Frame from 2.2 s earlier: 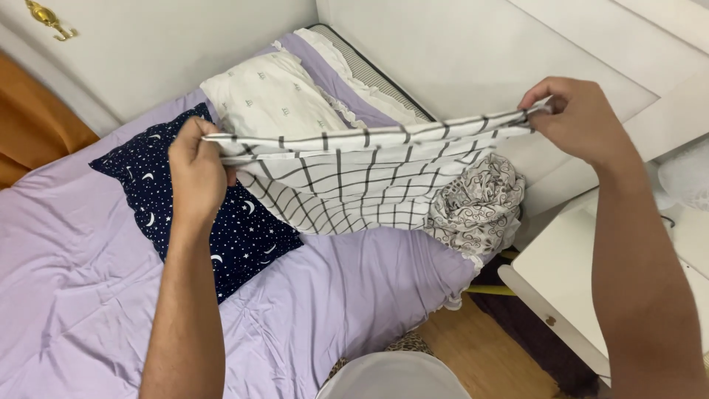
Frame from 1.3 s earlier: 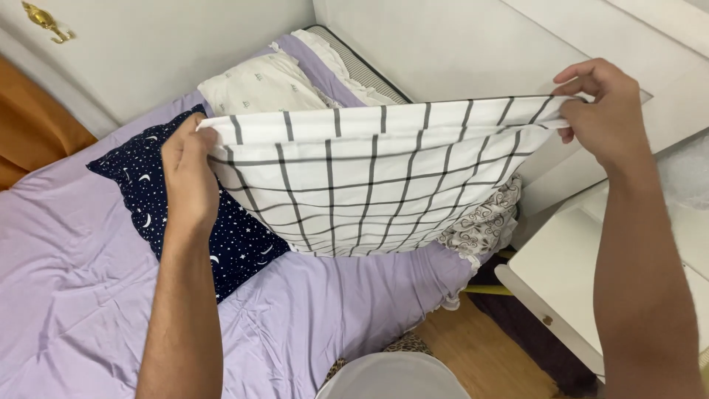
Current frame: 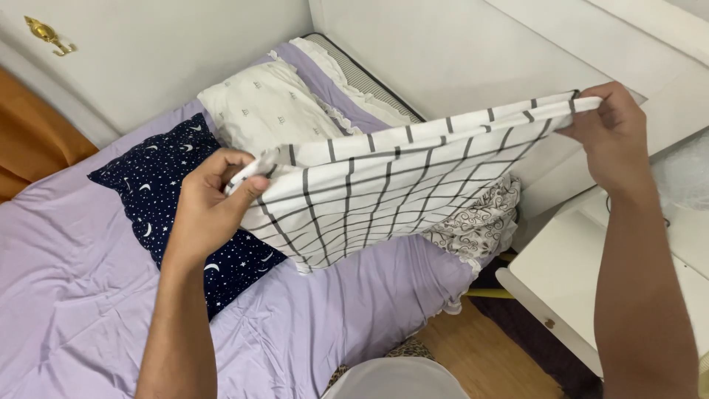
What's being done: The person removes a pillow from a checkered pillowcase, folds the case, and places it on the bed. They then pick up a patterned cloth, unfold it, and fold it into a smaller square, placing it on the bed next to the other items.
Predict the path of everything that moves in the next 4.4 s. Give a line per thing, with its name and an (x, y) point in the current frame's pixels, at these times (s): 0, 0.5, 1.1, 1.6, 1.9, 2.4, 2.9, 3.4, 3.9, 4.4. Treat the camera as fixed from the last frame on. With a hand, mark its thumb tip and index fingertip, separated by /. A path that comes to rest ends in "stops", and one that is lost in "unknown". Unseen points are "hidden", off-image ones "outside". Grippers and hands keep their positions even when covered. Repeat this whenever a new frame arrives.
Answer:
white checkered pillowcase: (388, 183) (384, 226) (401, 268) (341, 291) (335, 297) (351, 273) (344, 233) (366, 219) (372, 211) (388, 218)
left hand: (266, 178)/(258, 169) (213, 201)/(220, 200) (314, 275)/(349, 273) (280, 266)/(313, 258) (259, 272)/(289, 265) (238, 254)/(271, 256) (258, 233)/(246, 207) (275, 192)/(252, 174) (251, 184)/(242, 165) (290, 206)/(291, 197)
right hand: (578, 116)/(575, 106) (593, 186)/(584, 169) (518, 123)/(518, 111) (407, 243)/(387, 255) (413, 247)/(398, 250) (449, 215)/(444, 202) (460, 191)/(453, 181) (492, 175)/(491, 162) (497, 174)/(496, 155) (503, 174)/(498, 167)

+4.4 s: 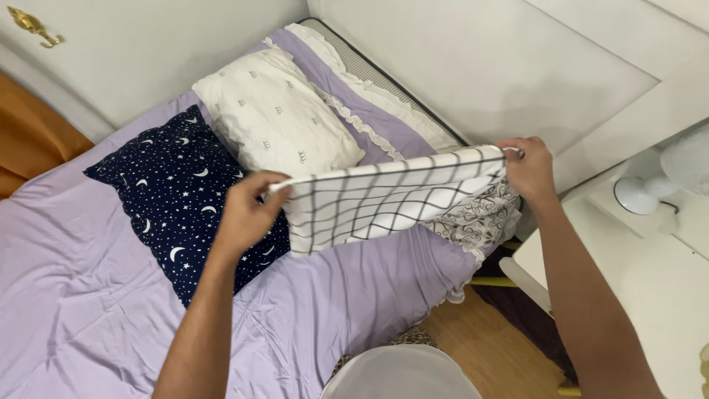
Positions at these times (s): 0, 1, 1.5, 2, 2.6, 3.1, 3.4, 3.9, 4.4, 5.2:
white checkered pillowcase: (388, 199) (372, 220) (352, 237) (362, 213) (365, 257) (363, 245) (399, 256) (357, 252) (357, 259) (383, 285)
left hand: (288, 189)/(289, 179) (247, 193)/(258, 201) (232, 182)/(245, 183) (336, 208)/(346, 199) (359, 222)/(364, 211) (308, 204)/(307, 193) (375, 233)/(344, 183) (352, 208)/(371, 191) (336, 192)/(337, 163) (226, 218)/(281, 197)
right hand: (505, 153)/(499, 146) (500, 191)/(496, 173) (471, 169)/(475, 173) (389, 211)/(394, 216) (388, 215)/(379, 206) (388, 209)/(391, 203) (374, 220)/(377, 210) (376, 256)/(373, 214) (393, 258)/(386, 232) (421, 226)/(406, 209)

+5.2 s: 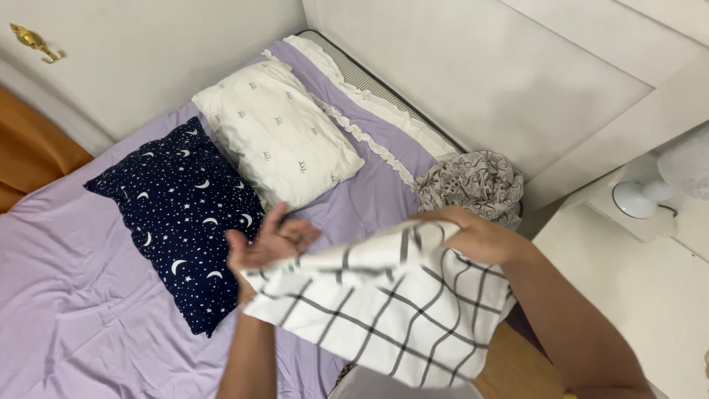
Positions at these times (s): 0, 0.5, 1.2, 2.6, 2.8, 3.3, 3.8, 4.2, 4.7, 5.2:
white checkered pillowcase: (388, 301) (393, 258) (383, 266) (372, 252) (366, 253) (382, 249) (374, 236) (335, 257) (327, 262) (366, 258)
left hand: (230, 238)/(285, 216) (336, 249)/(353, 237) (332, 242)/(341, 248) (323, 227)/(318, 218) (285, 237)/(315, 228) (325, 259)/(329, 246) (345, 274)/(307, 224) (328, 277)/(301, 228) (327, 331)/(313, 269) (322, 251)/(335, 243)
right hand: (424, 241)/(409, 223) (424, 201)/(412, 205) (417, 247)/(420, 216) (420, 239)/(421, 210) (412, 251)/(412, 208) (418, 254)/(418, 200) (452, 218)/(433, 213) (409, 268)/(374, 269) (373, 252)/(352, 249) (387, 230)/(379, 228)

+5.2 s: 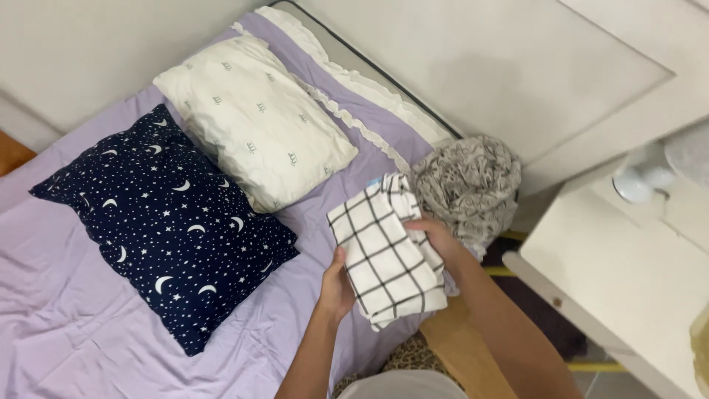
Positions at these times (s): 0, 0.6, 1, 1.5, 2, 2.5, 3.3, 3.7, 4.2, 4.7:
white checkered pillowcase: (388, 253) (391, 206) (377, 187) stops
gray swirl-patterned pillowcase: (468, 181) (468, 181) (468, 181) (466, 172) (464, 189) (364, 275) (433, 201) (432, 185) (429, 234) (437, 213)
left hand: (342, 249)/(351, 238) (384, 213)/(351, 209) (402, 221)/(381, 219) (422, 214)/(415, 208) (454, 221)/(439, 198) (323, 220)/(327, 217) (448, 241)/(412, 195) (394, 174)/(399, 154) (443, 187)/(452, 169) (388, 207)/(390, 176)
right hand: (408, 222)/(396, 219) (410, 185)/(410, 169) (445, 200)/(441, 188) (469, 181)/(463, 184) (483, 166)/(462, 159) (419, 285)/(388, 242) (445, 223)/(437, 154) (472, 182)/(466, 148) (452, 207)/(457, 167) (495, 168)/(486, 154)

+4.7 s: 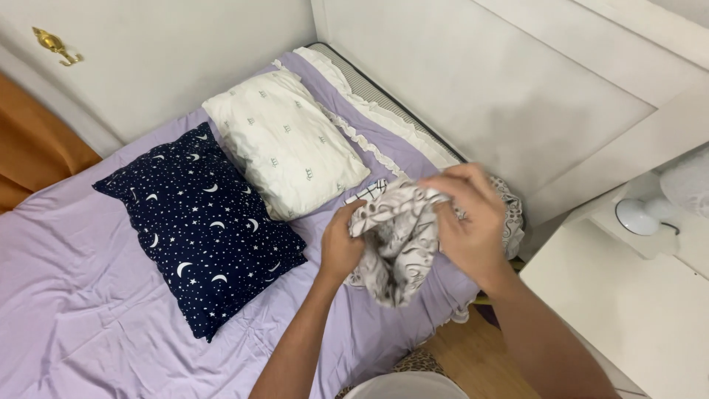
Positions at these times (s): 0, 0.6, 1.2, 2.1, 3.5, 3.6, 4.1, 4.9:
gray swirl-patterned pillowcase: (397, 238) (384, 199) (371, 210) (376, 174) (436, 198) (423, 219) (334, 315) (281, 348)
left hand: (360, 232)/(362, 201) (259, 182)/(274, 165) (249, 191)/(250, 158) (221, 150)/(234, 122) (255, 87)/(277, 98) (243, 102)/(261, 106) (214, 252)/(219, 241) (145, 346)/(166, 338)
right hand: (440, 196)/(425, 182) (533, 161)/(528, 153) (516, 168)/(511, 157) (574, 117)/(557, 99) outside/(699, 243) (644, 305)/(627, 292) outside outside

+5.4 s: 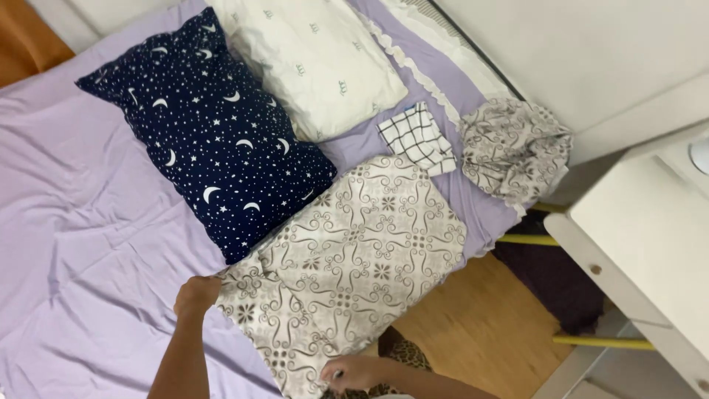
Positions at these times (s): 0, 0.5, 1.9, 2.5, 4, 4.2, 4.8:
gray swirl-patterned pillowcase: (346, 266) (345, 249) (349, 251) (347, 237) (413, 238) (390, 260) (394, 262)
left hand: (216, 279)/(210, 285) (266, 287)/(245, 272) (292, 326)/(263, 332) (345, 286)/(350, 279) (394, 265)/(382, 213) (352, 255)/(351, 246) (375, 270)/(373, 222)
right hand: (332, 384)/(322, 383) (439, 242)/(435, 227) (398, 270)/(393, 253) (332, 281)/(340, 266) (448, 207)/(435, 191) (427, 246)/(419, 222) (432, 237)/(423, 211)

